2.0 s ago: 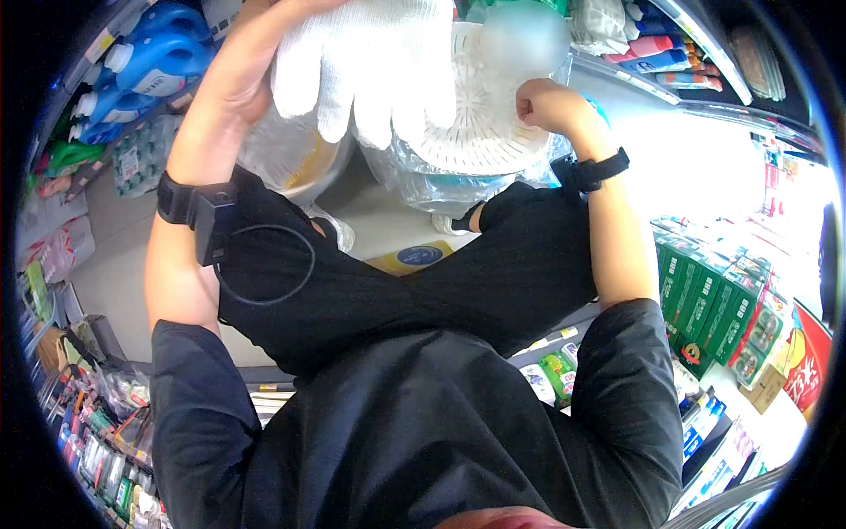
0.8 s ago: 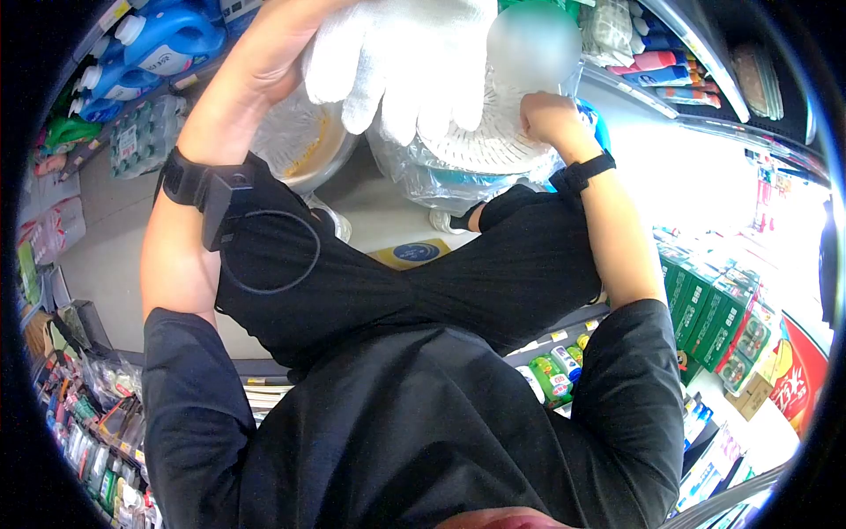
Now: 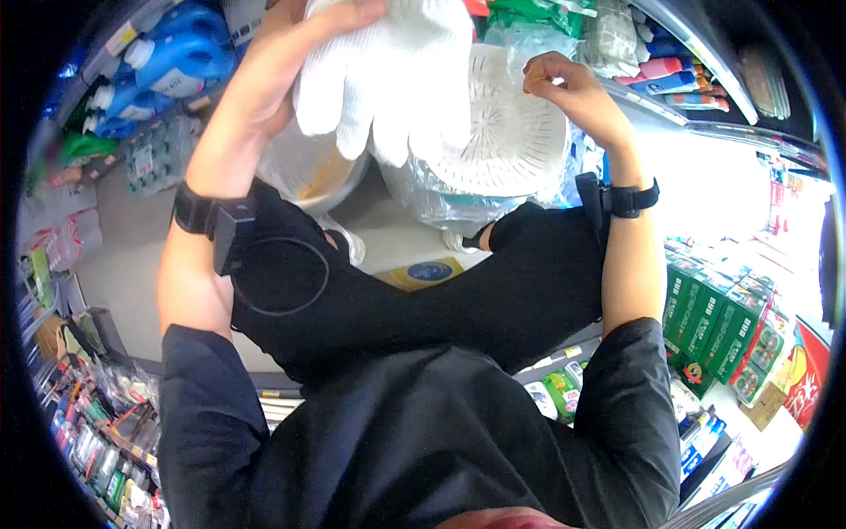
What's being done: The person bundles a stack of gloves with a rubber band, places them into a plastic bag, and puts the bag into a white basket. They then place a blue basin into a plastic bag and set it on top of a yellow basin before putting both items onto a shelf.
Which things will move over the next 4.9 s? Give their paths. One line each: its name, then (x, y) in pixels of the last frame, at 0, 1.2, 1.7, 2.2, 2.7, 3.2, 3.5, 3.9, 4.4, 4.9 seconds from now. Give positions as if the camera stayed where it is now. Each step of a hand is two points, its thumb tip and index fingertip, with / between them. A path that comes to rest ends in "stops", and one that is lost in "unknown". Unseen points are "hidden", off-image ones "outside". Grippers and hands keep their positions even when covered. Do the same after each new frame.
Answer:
stack of white gloves with yellow cuffs: (386, 63) (414, 47) (434, 63) (437, 75) (439, 83) (429, 110) (419, 123) (421, 131) (426, 136) (438, 142)
yellow rubber band: (527, 82) (527, 51) (588, 4) (624, 7) (636, 28) (470, 74) (458, 72) (497, 84) (454, 105) (448, 138)
left hand: (370, 14)/outside (411, 17)/outside (443, 49)/(419, 4) (447, 69)/(423, 15) (448, 72)/(426, 20) (454, 86)/(418, 45) (440, 96)/(414, 59) (441, 101)/(420, 77) (435, 136)/(432, 73) (413, 176)/(453, 101)
right hand: (532, 90)/(531, 87) (545, 58)/(534, 60) (586, 12)/(575, 6) (649, 17)/outside (669, 27)/outside (478, 86)/outside (472, 96)/(465, 7) (489, 91)/(501, 3) (473, 135)/(459, 40) (483, 203)/(458, 46)

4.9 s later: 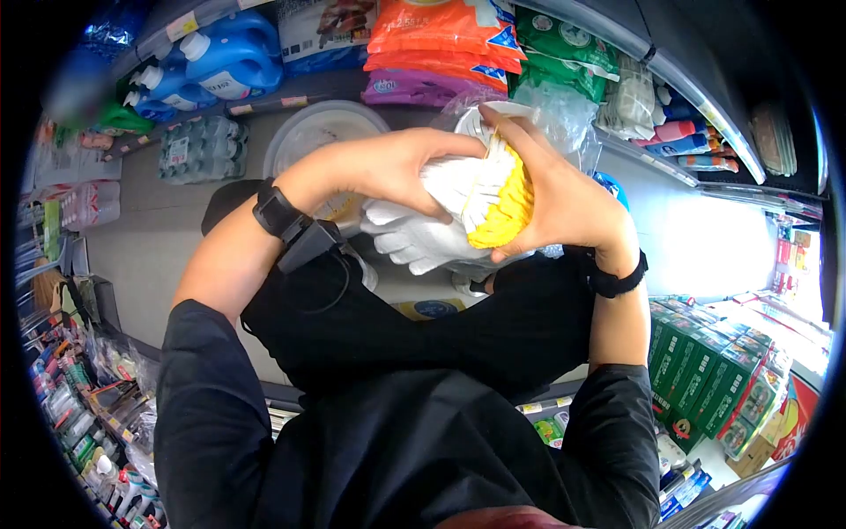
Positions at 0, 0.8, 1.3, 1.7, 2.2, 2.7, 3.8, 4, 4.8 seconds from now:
stack of white gloves with yellow cuffs: (465, 196) (494, 194) (468, 141) (461, 155) (466, 152) (454, 103) (483, 157) (481, 159) (518, 128)
yellow rubber band: (473, 192) (489, 179) (519, 116) (477, 137) (497, 114) (485, 92) (494, 93) (490, 88) (498, 86)
left hand: (440, 222)/(482, 159) (467, 218)/(503, 155) (460, 122)/(462, 78) (472, 115)/(469, 99) (475, 117)/(467, 89) (431, 54)/(453, 57) (440, 75)/(449, 60) (442, 92)/(451, 74) (432, 108)/(427, 104)
right hand: (497, 252)/(493, 115) (540, 267)/(510, 131) (535, 165)/(551, 139) (503, 192)/(507, 184) (537, 140)/(551, 136) (536, 145)/(548, 147) (544, 121)/(495, 115) (541, 121)/(490, 113) (585, 90)/(530, 76)

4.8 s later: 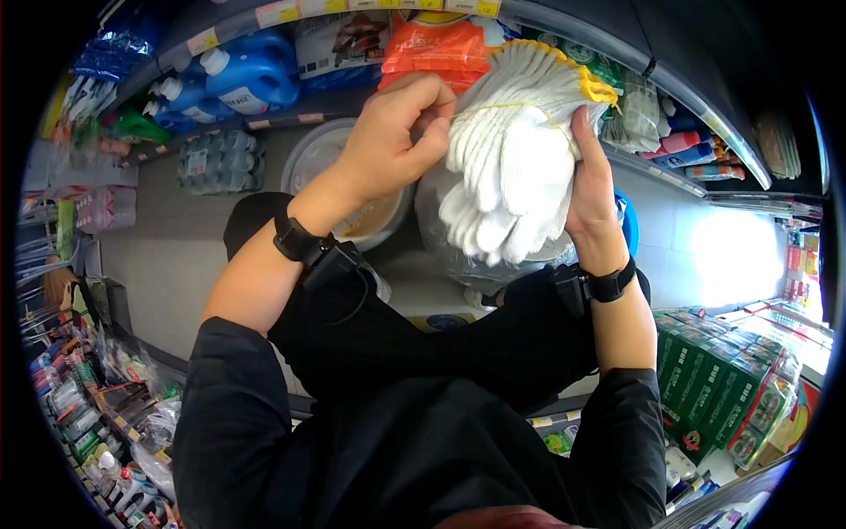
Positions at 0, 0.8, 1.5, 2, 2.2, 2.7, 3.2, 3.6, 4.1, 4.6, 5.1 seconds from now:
stack of white gloves with yellow cuffs: (522, 145) (511, 156) (511, 139) (521, 147) (527, 161) (512, 151) (525, 150) (530, 146) (525, 150) (493, 130) (467, 86)
yellow rubber band: (502, 107) (508, 160) (497, 157) (531, 135) (533, 126) (520, 115) (529, 125) (528, 137) (518, 140) hidden hidden
left hand: (442, 129)/(438, 125) (468, 154)/(462, 153) (489, 108)/(485, 86) (465, 97)/(480, 88) (486, 130)/(497, 116) (478, 135)/(482, 109) (465, 134)/(472, 127) (472, 127)/(481, 116) (466, 131)/(471, 122) (500, 192)/(494, 75) (486, 142)/(450, 30)
right hand: (583, 107)/(533, 96) (536, 117)/(534, 102) (508, 150)/(564, 87) (587, 129)/(540, 104) (605, 126)/(535, 108) (585, 118)/(520, 103) (588, 118)/(534, 98) (563, 118)/(539, 97) (552, 119)/(528, 103) (489, 187)/(525, 95) unknown

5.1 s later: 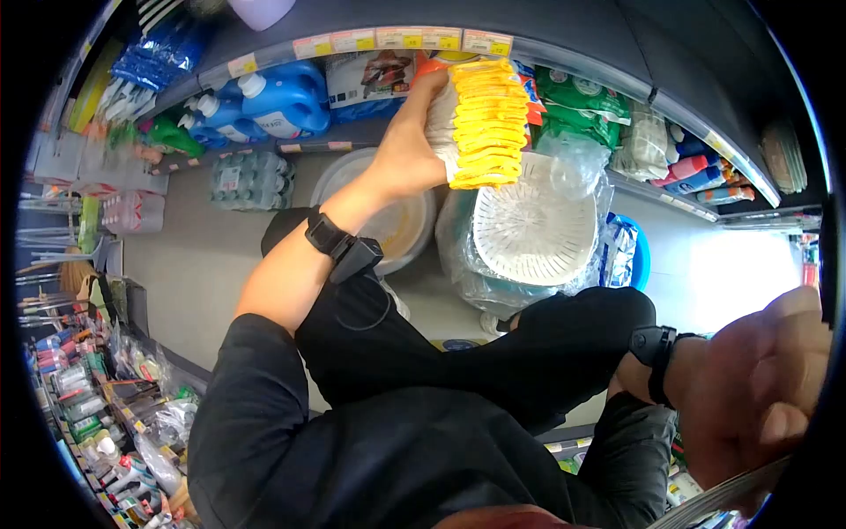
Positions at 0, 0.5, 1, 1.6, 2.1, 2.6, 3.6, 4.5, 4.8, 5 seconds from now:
stack of white gloves with yellow cuffs: (478, 124) (486, 122) (481, 120) (510, 160) (520, 142) (479, 169) (623, 185) (450, 165) (505, 219) (529, 231)
yellow rubber band: hidden hidden hidden hidden hidden (470, 164) hidden (443, 139) (472, 158) (491, 172)
clear plastic bag: (575, 161) (575, 161) (575, 161) (575, 161) (575, 161) (575, 161) hidden (572, 157) (652, 137) (661, 132)
left hand: (494, 172)/(464, 75) (497, 171)/(462, 82) (495, 172)/(457, 77) (504, 260)/(478, 96) (521, 203)/(497, 88) (432, 69)/(471, 97) (396, 145)/(396, 144) (435, 143)/(438, 146) (498, 195)/(501, 200) (537, 211)/(532, 201)
right hand: (703, 466)/(774, 416) (684, 325)/(716, 242) (650, 181)/(672, 52) (483, 226)/(543, 112) (482, 216)/(549, 100) (489, 209)/(486, 160) (655, 132)/(636, 117) (593, 171)/(588, 161) (713, 136)/(703, 125) (727, 151)/(692, 111)

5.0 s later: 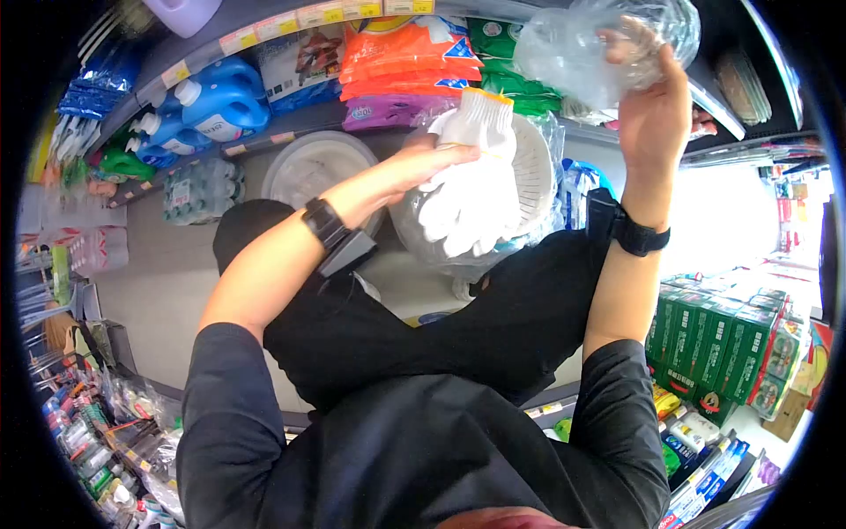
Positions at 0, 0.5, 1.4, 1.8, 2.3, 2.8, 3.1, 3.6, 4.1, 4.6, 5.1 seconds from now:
stack of white gloves with yellow cuffs: (473, 175) (474, 171) (474, 171) (474, 171) (476, 175) (469, 170) (470, 171) (475, 152) (412, 152) (414, 180) (455, 83)
yellow rubber band: (426, 124) (480, 152) (480, 152) (480, 152) (475, 155) (460, 154) (457, 152) (465, 137) (405, 159) (389, 167) (449, 53)
clear plastic bag: (598, 50) (546, 59) (397, 79) (412, 85) (388, 105) (337, 134) (333, 136) (342, 128) (326, 166) (384, 116) (428, 58)
left hand: (479, 154)/(476, 149) (423, 75)/(415, 69) (322, 49)/(309, 54) (321, 126)/(329, 116) (318, 135)/(315, 134) (298, 112)/(292, 119) (300, 107)/(297, 109) (308, 95)/(305, 105) (339, 75)/(358, 68) (374, 107)/(394, 92) (425, 164)/(432, 137)
right hand: (672, 55)/(626, 22) (542, 63)/(536, 29) (503, 57)/(501, 38) (495, 123)/(474, 93) (503, 169)/(505, 172) (478, 151)/(488, 150) (467, 151)/(472, 152) (484, 129)/(479, 127) (448, 118)/(404, 114) (400, 149)/(399, 144) (486, 54)/(460, 59)

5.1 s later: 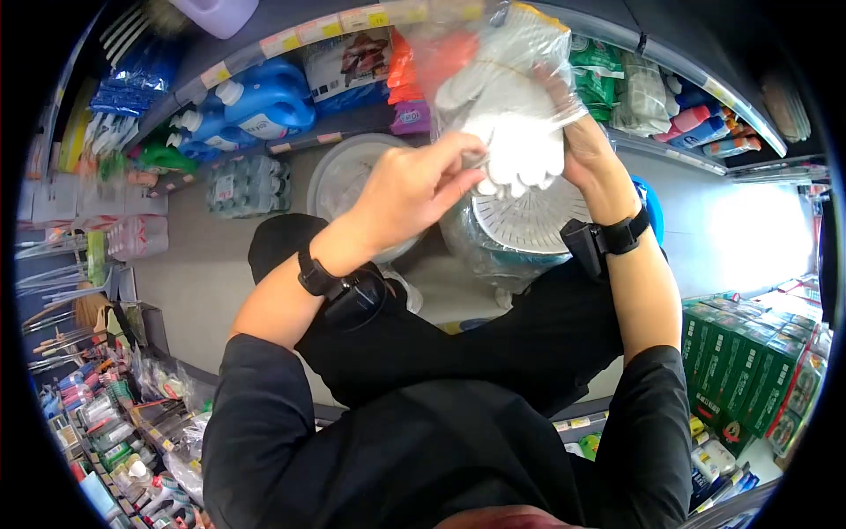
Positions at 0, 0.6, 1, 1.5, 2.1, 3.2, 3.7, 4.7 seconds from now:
stack of white gloves with yellow cuffs: (510, 101) (500, 91) (544, 95) (545, 97) (555, 97) (551, 97) (557, 103) (499, 109)
yellow rubber band: (502, 66) hidden hidden hidden hidden (533, 89) (537, 82) hidden
clear plastic bag: (482, 73) (492, 101) (520, 83) (499, 74) (505, 70) (547, 97) (540, 100) (527, 123)
left hand: (479, 186)/(488, 159) (548, 285)/(553, 278) (492, 168)/(485, 147) (500, 182)/(497, 139) (488, 172)/(494, 175) (425, 99)/(434, 103) (437, 110)/(439, 108) (424, 82)/(429, 85)
right hand: (542, 70)/(514, 73) (544, 84)/(494, 85) (592, 92)/(541, 81) (584, 97)/(536, 80) (583, 100)/(547, 78) (570, 88)/(543, 77) (582, 80)/(545, 82) (506, 152)/(523, 75)

